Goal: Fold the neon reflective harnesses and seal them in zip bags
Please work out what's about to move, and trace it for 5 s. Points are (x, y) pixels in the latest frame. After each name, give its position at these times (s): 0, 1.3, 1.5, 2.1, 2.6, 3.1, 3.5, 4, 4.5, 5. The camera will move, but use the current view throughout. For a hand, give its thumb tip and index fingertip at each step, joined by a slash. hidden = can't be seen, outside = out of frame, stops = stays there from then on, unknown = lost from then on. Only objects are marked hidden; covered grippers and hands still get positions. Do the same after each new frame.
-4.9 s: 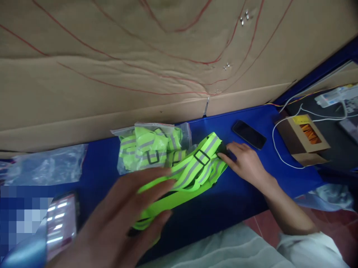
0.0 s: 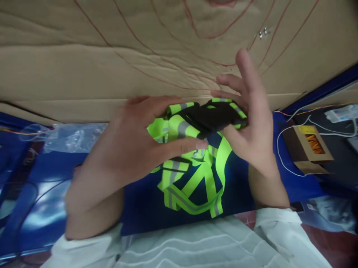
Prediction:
neon reflective harness: (199, 153) (189, 132) (187, 132) (182, 142) (186, 148) (198, 129) (193, 133) (191, 134) (203, 122) (191, 129)
left hand: (206, 147)/(195, 104) (186, 116)/(189, 112) (187, 124)/(186, 103) (195, 133)/(191, 105) (208, 142)/(208, 118) (211, 144)/(207, 134) (206, 143)/(205, 137) (197, 145)/(202, 143) (206, 148)/(206, 141) (202, 138)/(200, 136)
right hand: (213, 127)/(232, 54) (199, 109)/(201, 109) (197, 112)/(199, 101) (188, 122)/(183, 101) (189, 118)/(182, 104) (206, 94)/(210, 113) (206, 104)/(192, 106) (187, 142)/(175, 119) (203, 108)/(201, 97) (189, 136)/(181, 109)

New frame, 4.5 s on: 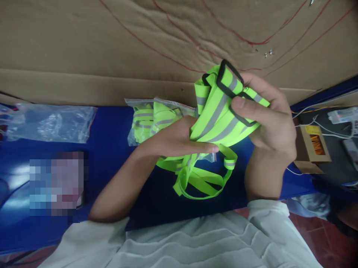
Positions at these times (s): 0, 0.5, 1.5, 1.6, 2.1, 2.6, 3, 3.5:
neon reflective harness: (221, 119) (205, 126) (225, 113) (224, 116) (204, 122) (200, 121) (204, 120) (216, 123)
left hand: (220, 150)/(218, 140) (217, 138)/(212, 134) (222, 148)/(224, 143) (222, 146)/(222, 141) (215, 134)/(208, 135) (211, 138)/(203, 139) (209, 142)/(205, 141) (212, 148)/(212, 146)
right hand: (228, 101)/(226, 86) (205, 137)/(194, 99) (230, 97)/(232, 83) (232, 97)/(232, 79) (209, 123)/(201, 96) (194, 132)/(194, 103) (197, 126)/(193, 86) (226, 98)/(211, 95)

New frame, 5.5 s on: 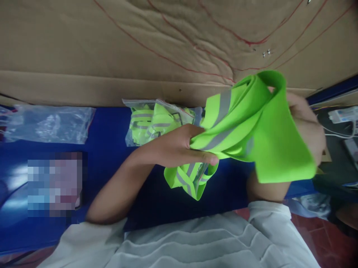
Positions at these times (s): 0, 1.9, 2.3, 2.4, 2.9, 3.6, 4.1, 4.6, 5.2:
neon reflective harness: (241, 127) (275, 67) (263, 79) (264, 83) (284, 82) (249, 91) (260, 86) (273, 81) (278, 76)
left hand: (221, 164)/(210, 164) (201, 106)/(193, 92) (196, 100)/(199, 103) (189, 95)/(197, 93) (237, 150)/(220, 117) (191, 103)/(183, 103) (186, 95)/(189, 91) (195, 103)/(191, 94) (201, 122)/(198, 94)

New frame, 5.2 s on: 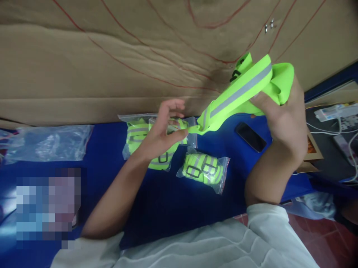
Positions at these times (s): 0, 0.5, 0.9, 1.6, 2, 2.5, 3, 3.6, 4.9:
neon reflective harness: (249, 89) (210, 118) (194, 116) (178, 110) (182, 117) (188, 115) (201, 105) (159, 182) (192, 174)
clear zip bag: (49, 144) (49, 144) (49, 144) (49, 144) (49, 144) (49, 144) (49, 144) (118, 158) (145, 180)
left hand: (190, 132)/(186, 107) (209, 147)/(206, 135) (204, 150)/(183, 89) (193, 126)/(172, 100) (180, 118)/(181, 104) (185, 115)/(178, 96) (120, 143)/(120, 135) (140, 168)/(138, 168) (180, 178)/(175, 152)
right hand: (249, 92)/(258, 82) (207, 127)/(204, 104) (205, 94)/(193, 112) (181, 130)/(181, 86) (184, 132)/(180, 97) (186, 116)/(181, 96) (191, 119)/(204, 83) (167, 194)/(155, 159) (195, 177)/(184, 167)

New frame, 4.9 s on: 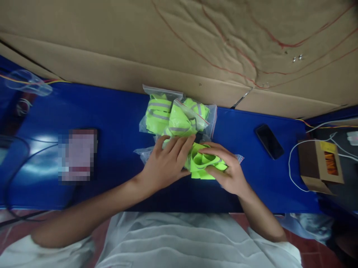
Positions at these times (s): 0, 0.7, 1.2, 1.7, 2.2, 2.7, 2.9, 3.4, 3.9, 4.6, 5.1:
neon reflective harness: (206, 162) (205, 171) (200, 175) (199, 184) (201, 180) (202, 171) (182, 165) (163, 170) (183, 180) (189, 175) (189, 169)
clear zip bag: (159, 155) (160, 166) (158, 163) (160, 168) (165, 163) (168, 159) (177, 162) (166, 167) (186, 170) (188, 162) (188, 154)
left hand: (189, 163)/(193, 136) (195, 183)/(197, 151) (189, 172)/(197, 149) (193, 178)/(203, 154) (198, 170)/(213, 155) (203, 169)/(214, 151) (205, 170)/(226, 158) (197, 196)/(217, 159) (174, 179)/(176, 172) (173, 162)/(173, 158) (180, 160)/(182, 141)
right hand: (207, 166)/(200, 152) (202, 170)/(195, 162) (198, 169)/(192, 163) (195, 177)/(194, 176) (200, 173)/(199, 173) (205, 175)/(208, 160) (201, 170)/(198, 167) (194, 190)/(188, 191) (204, 179)/(201, 161) (206, 165)/(204, 161) (211, 164)/(210, 150)

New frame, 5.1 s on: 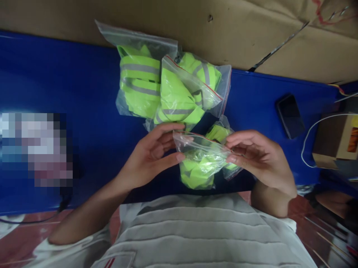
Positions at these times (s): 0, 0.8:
left hand: (186, 157)/(185, 129) (188, 161)/(186, 142)

